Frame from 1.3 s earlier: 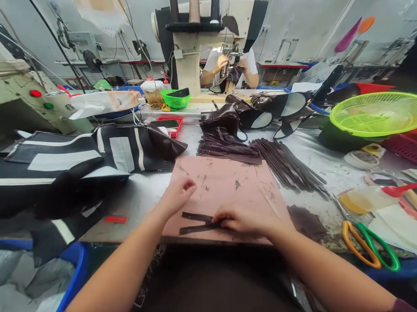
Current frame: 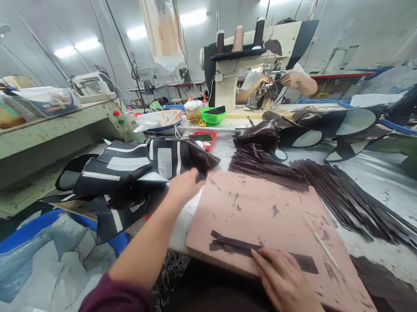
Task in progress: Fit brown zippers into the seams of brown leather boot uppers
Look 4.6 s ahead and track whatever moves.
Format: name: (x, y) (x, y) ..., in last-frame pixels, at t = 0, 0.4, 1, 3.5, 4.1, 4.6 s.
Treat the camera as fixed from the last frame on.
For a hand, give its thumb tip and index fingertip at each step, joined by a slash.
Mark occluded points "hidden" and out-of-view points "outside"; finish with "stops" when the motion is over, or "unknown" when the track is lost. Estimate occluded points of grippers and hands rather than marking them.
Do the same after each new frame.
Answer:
brown zipper: (262, 252) (261, 251) (258, 252) (258, 252) (258, 252) (253, 251)
brown leather boot upper: (179, 156) (183, 157) (241, 161) (262, 211) (262, 208) (259, 205)
left hand: (204, 182)/(197, 179) (174, 138)/(170, 134) (220, 182)/(214, 172) (217, 262)/(223, 244) (218, 261)/(223, 245) (227, 263)/(230, 239)
right hand: (266, 268)/(252, 252) (273, 261)/(263, 253) (286, 175)/(255, 178) (239, 232)/(237, 226) unknown

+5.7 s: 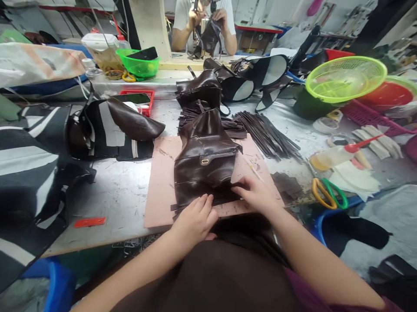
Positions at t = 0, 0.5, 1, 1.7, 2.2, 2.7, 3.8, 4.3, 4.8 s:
brown zipper: (218, 200) (230, 195) (237, 189) (245, 186) (244, 187) (239, 189) (189, 210) (188, 211) (188, 213)
brown leather boot upper: (207, 165) (205, 163) (205, 159) (204, 158) (203, 158) (201, 158) (205, 155) (206, 156) (208, 159)
scissors with yellow and green handles: (324, 187) (324, 187) (324, 187) (317, 181) (269, 232) (257, 223) (320, 183) stops
small brown leather patch: hidden hidden hidden hidden hidden hidden hidden (293, 173) (243, 188)
left hand: (214, 235)/(210, 213) (224, 231)/(226, 207) (239, 218)/(240, 195) (243, 214)/(238, 195) (242, 215)/(239, 194) (239, 215)/(236, 195) (239, 207)/(241, 190) (241, 208)/(242, 192) (240, 194)/(241, 191)
right hand: (233, 188)/(235, 191) (234, 187)/(239, 182) (242, 186)/(248, 183) (326, 189)/(331, 176) (261, 233)/(255, 224) (247, 216)/(246, 222) (297, 170)/(293, 162) (295, 175)/(292, 174) (249, 191)/(243, 193)

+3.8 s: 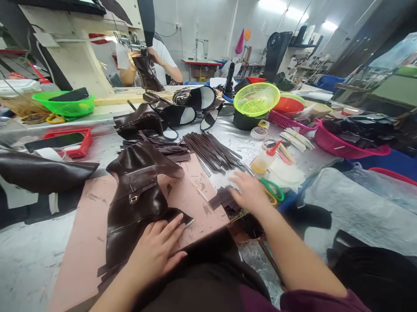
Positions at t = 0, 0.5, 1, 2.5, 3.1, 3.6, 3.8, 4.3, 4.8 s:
brown zipper: (104, 284) (104, 286) (106, 288) (102, 291) (104, 290) (98, 296) hidden hidden hidden
brown leather boot upper: (138, 199) (139, 200) (141, 203) (140, 205) (141, 205) (140, 206) (133, 210) hidden (116, 226)
small brown leather patch: hidden (232, 192) (184, 225) (183, 230) (185, 232) hidden hidden hidden hidden
left hand: (182, 248)/(184, 227) (184, 250)/(185, 229) (180, 234)/(184, 228) (181, 239)/(183, 241) (183, 239)/(185, 240) (180, 270)/(177, 262) (114, 255)/(106, 252) unknown
right hand: (236, 188)/(232, 181) (234, 193)/(233, 193) (189, 227)/(185, 230) (188, 237)/(183, 241) (192, 236)/(194, 239) (184, 221)/(181, 221) (149, 217)/(146, 218) unknown

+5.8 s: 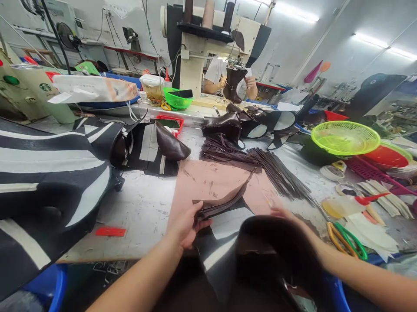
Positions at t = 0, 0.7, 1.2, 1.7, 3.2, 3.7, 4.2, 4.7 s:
brown zipper: (218, 209) hidden hidden (208, 233) (207, 234) (208, 232) (208, 232) (214, 230)
brown leather boot upper: (248, 234) (233, 225) (232, 223) (232, 232) (233, 231) stops
left hand: (203, 203)/(205, 202) (212, 218)/(211, 217) (202, 222)/(198, 221) (198, 245)/(202, 249) (202, 257)/(207, 260) (201, 252)/(206, 256) (203, 251)/(206, 250) (223, 276)/(214, 235)

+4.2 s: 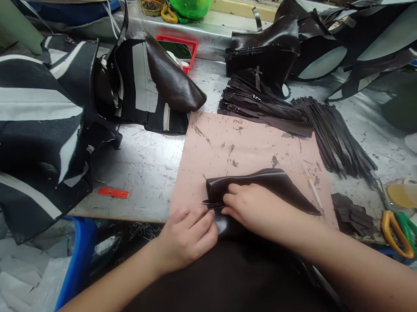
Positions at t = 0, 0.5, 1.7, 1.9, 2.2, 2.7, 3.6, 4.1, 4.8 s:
brown zipper: (217, 205) (224, 204) (241, 200) (241, 200) (248, 196) (242, 197) (251, 194) (249, 193) (245, 196)
brown leather boot upper: (254, 208) (254, 211) (260, 210) (263, 210) (266, 205) (265, 203) (271, 201) (268, 198) (273, 205)
thin white marking pen with yellow band: (313, 190) (313, 190) (313, 190) (313, 190) (313, 190) (313, 190) (313, 190) (313, 190) (357, 175)
left hand: (209, 227)/(214, 225) (231, 257)/(224, 211) (233, 220)/(232, 219) (242, 220)/(249, 213) (250, 222)/(253, 211) (261, 219)/(262, 206) (272, 218)/(280, 205) (272, 216)/(278, 205) (249, 232)/(253, 212)
right hand: (224, 207)/(232, 209) (236, 203)/(242, 206) (254, 200)/(254, 199) (254, 198)/(255, 199) (282, 206)/(290, 207) (276, 196)/(281, 201) (298, 197)/(309, 201) (292, 191)/(308, 197) (343, 191)/(334, 178)

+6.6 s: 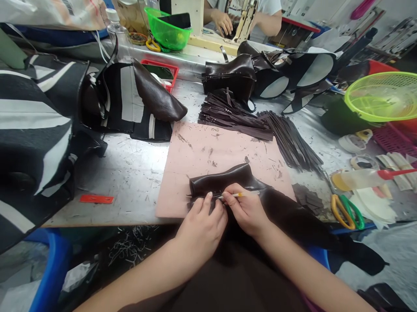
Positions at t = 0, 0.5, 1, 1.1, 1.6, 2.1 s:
thin white marking pen with yellow band: (238, 195) (246, 191) (243, 191) (244, 191) (246, 191) (374, 209)
left hand: (220, 224)/(224, 205) (220, 225)/(224, 206) (221, 225)/(225, 205) (221, 226)/(225, 206) (221, 226)/(225, 206) (208, 215)/(207, 200)
right hand: (225, 192)/(222, 199) (233, 187)/(229, 194) (231, 188)/(228, 195) (231, 188)/(229, 195) (232, 188)/(229, 195) (316, 189)/(308, 202)

